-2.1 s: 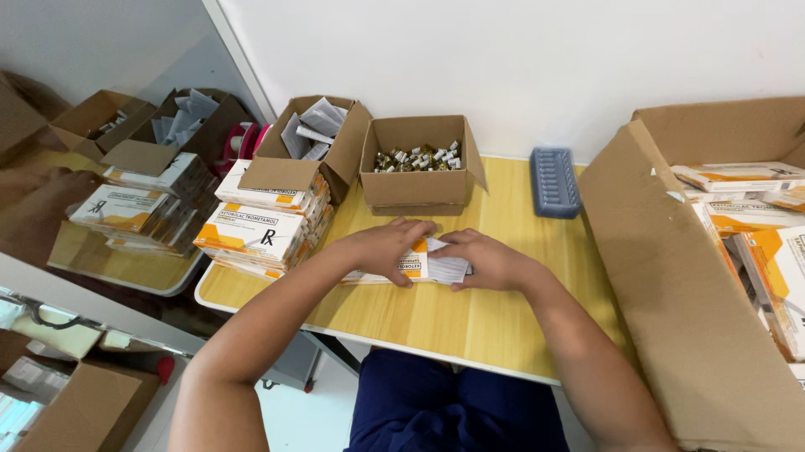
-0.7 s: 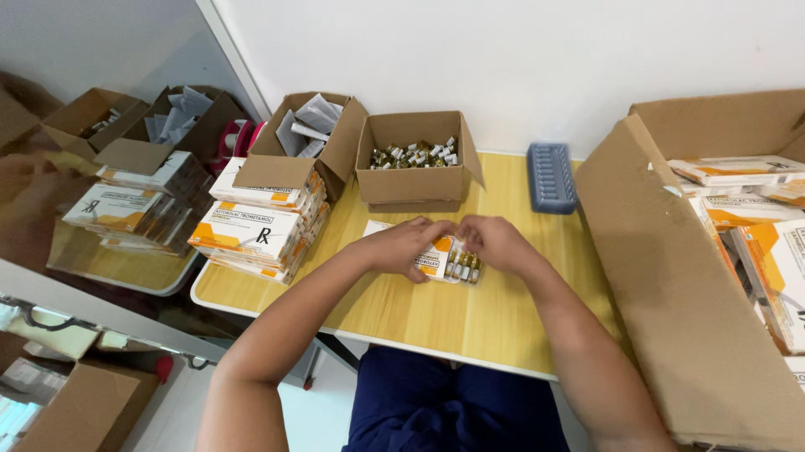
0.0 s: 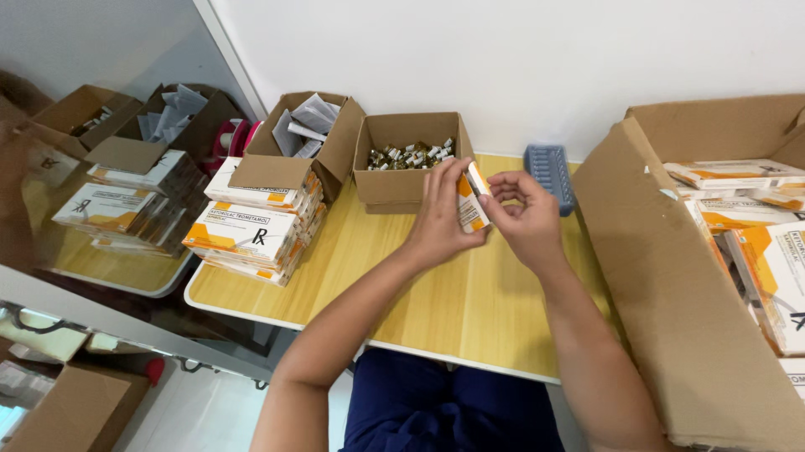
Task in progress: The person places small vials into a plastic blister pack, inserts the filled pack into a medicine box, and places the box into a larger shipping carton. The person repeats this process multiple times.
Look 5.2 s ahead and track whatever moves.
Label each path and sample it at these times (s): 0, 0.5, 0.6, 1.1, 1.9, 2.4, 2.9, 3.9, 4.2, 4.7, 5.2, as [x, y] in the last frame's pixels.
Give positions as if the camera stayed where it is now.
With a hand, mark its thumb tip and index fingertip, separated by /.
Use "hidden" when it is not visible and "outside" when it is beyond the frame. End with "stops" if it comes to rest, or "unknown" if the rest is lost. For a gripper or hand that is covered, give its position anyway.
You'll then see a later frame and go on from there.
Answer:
white and orange medicine box: [472, 203] [458, 206] [457, 210] [457, 215] [457, 213] [458, 214] [457, 212] [460, 222] [458, 222] [391, 212] [235, 235]
left hand: [487, 230]/[465, 161] [478, 210]/[443, 170] [474, 207]/[437, 168] [477, 216]/[427, 163] [477, 215]/[430, 164] [479, 214]/[431, 165] [480, 219]/[435, 168] [482, 223]/[441, 176] [481, 233]/[441, 182] [403, 250]/[402, 174] [269, 279]/[260, 221]
right hand: [484, 198]/[491, 182] [480, 201]/[477, 194] [477, 204]/[476, 197] [473, 206]/[470, 194] [474, 201]/[470, 190] [476, 203]/[470, 193] [476, 208]/[468, 194] [455, 222]/[444, 192] [457, 216]/[456, 200] [463, 203]/[473, 177] [437, 223]/[440, 198]

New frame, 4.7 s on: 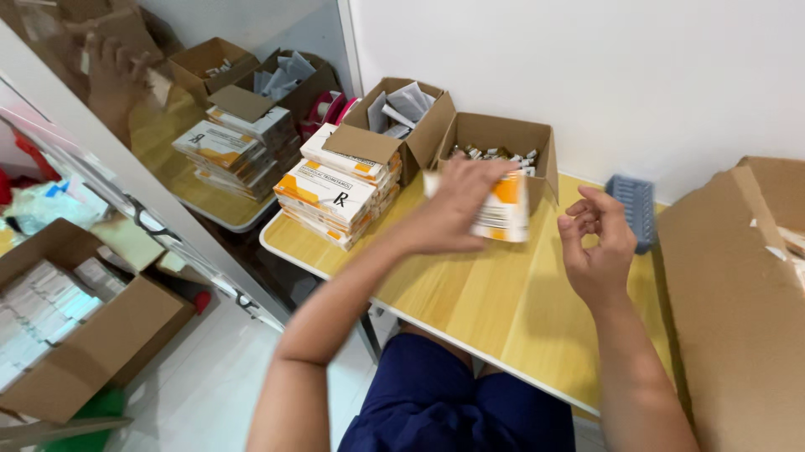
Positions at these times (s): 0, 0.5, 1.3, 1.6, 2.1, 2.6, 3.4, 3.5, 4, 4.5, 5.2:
white and orange medicine box: [481, 205] [325, 190] [317, 182] stops
white and orange medicine box: outside outside outside outside outside outside [479, 237] stops
bluish stack of plastic trays: [633, 211] [633, 211] [633, 211] [633, 211] [633, 211] [633, 211] [614, 213] [609, 214] [602, 214] [603, 218] [598, 204]
clear plastic blister tray: hidden hidden hidden hidden hidden hidden hidden hidden [618, 201] [654, 152] [537, 266]
left hand: [485, 242]/[511, 168] [349, 237]/[354, 183] outside/[717, 441] [746, 382]/outside [732, 385]/[778, 358] [633, 307]/[673, 221] [558, 293]/[558, 223] [596, 282]/[576, 206] [603, 253]/[570, 193] [593, 260]/[574, 203] [506, 248]/[503, 247]
right hand: [562, 212]/[581, 189] [527, 225]/[538, 202] [588, 293]/[606, 268] outside outside outside [603, 236]/[607, 231] [592, 236]/[596, 233] [600, 223]/[606, 225] [731, 178]/[722, 184] [580, 277]/[577, 278]

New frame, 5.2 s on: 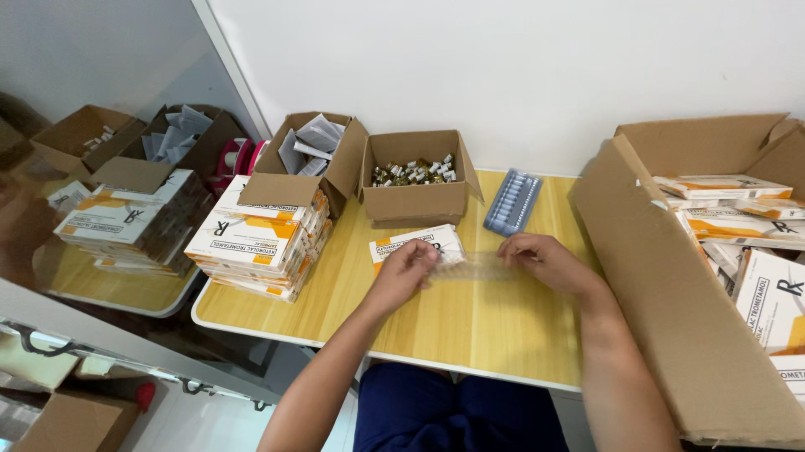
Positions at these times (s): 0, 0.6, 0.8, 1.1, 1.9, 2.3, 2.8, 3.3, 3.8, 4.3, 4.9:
clear plastic blister tray: [468, 266] [453, 281] stops
small amber vial with white label: hidden hidden hidden hidden [434, 135] [467, 234] [437, 294] [441, 288] [438, 284] [442, 276] [439, 301]
small amber vial with white label: hidden hidden hidden hidden hidden [428, 161] [429, 215] [448, 217] [441, 211] stops
left hand: [439, 256]/[437, 255] [408, 186]/[411, 179] [401, 183]/[404, 178] [404, 182]/[405, 177] [415, 191]/[421, 189] [426, 152]/[416, 155] [415, 209]/[427, 224] [435, 213]/[441, 229] [428, 209]/[434, 224] stops
right hand: [512, 262]/[510, 265] [439, 169]/[438, 167] [437, 167]/[435, 165] [424, 170]/[423, 171] [439, 140]/[433, 139] [473, 235]/[466, 228] [443, 283]/[440, 283] [453, 283]/[445, 286] [447, 293]/[437, 291] [449, 268]/[443, 274] [444, 298]/[435, 293]

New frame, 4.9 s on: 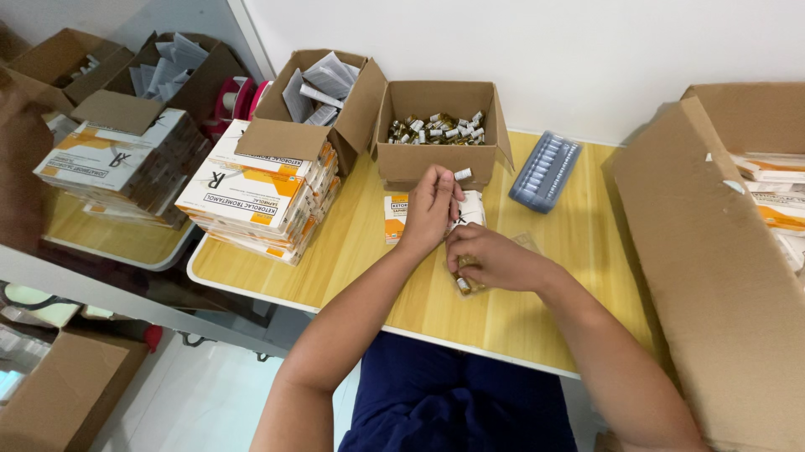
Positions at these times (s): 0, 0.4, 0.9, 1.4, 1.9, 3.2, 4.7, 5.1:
small amber vial with white label: [462, 175] [466, 177] [466, 247] [460, 258] [462, 265] stops
small amber vial with white label: hidden hidden hidden hidden hidden [534, 161] [470, 265] [470, 265]
left hand: [448, 173]/[453, 189] [452, 176]/[456, 192] [465, 268]/[452, 247] [457, 280]/[450, 272] [458, 228]/[448, 219] [534, 157]/[533, 153] [431, 142]/[432, 136] [462, 117]/[460, 115]
right hand: [464, 276]/[454, 270] [491, 202]/[493, 195] [471, 250]/[474, 242] [465, 269]/[466, 257] [469, 251]/[468, 246] [541, 171]/[543, 159] [476, 253]/[475, 243] [514, 194]/[521, 172]

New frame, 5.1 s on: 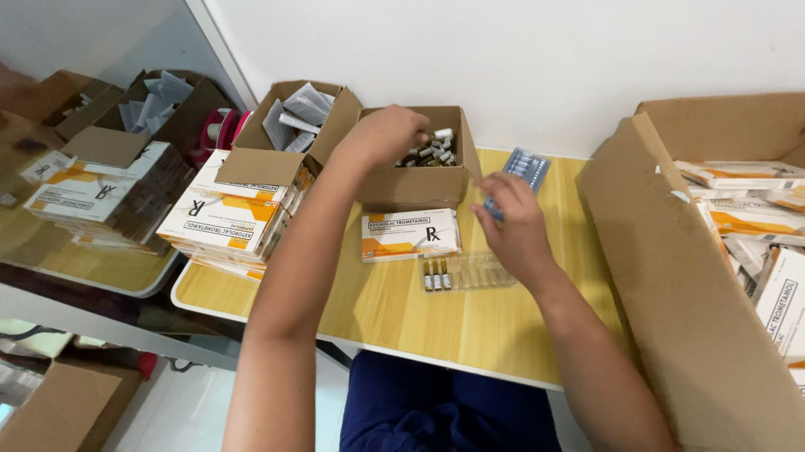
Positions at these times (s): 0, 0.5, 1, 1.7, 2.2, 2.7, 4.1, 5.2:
small amber vial with white label: [424, 136] [456, 246] [445, 274] [457, 279] stops
left hand: [427, 139]/[426, 137] [441, 154]/[434, 148] [424, 155]/[410, 151] [398, 160]/[399, 154] [407, 160]/[404, 151] [408, 138]/[397, 134] [452, 255]/[457, 210] [449, 171]/[447, 170]
right hand: [474, 208]/[478, 188] [461, 245]/[460, 241] [449, 279]/[451, 274] [448, 255]/[451, 246] [446, 256]/[450, 246] [459, 234]/[465, 225] [468, 269]/[462, 247] [487, 199]/[497, 168]

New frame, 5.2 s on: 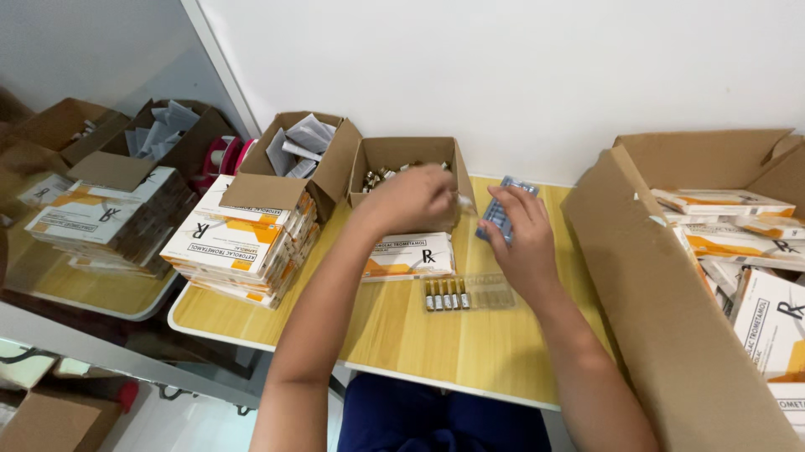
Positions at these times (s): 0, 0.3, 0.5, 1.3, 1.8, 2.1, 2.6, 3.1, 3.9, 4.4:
small amber vial with white label: [463, 202] [465, 242] [476, 270] [472, 300] stops
small amber vial with white label: hidden hidden hidden hidden hidden hidden [414, 166] [482, 250] [482, 300] [478, 291]
left hand: [446, 198]/[444, 196] [462, 244]/[457, 244] [460, 234]/[449, 223] [391, 187]/[391, 179] [399, 174]/[399, 176] [403, 183]/[404, 182] [417, 164]/[407, 165] [452, 196]/[443, 192] [387, 178]/[389, 176] [402, 174]/[396, 168]
right hand: [482, 223]/[491, 195] [463, 253]/[469, 242] [470, 270]/[472, 260] [476, 300]/[476, 285] [465, 276]/[469, 261] [465, 280]/[468, 261] [470, 247]/[473, 230] [479, 255]/[483, 249] [479, 283]/[482, 289] [475, 298]/[477, 287]

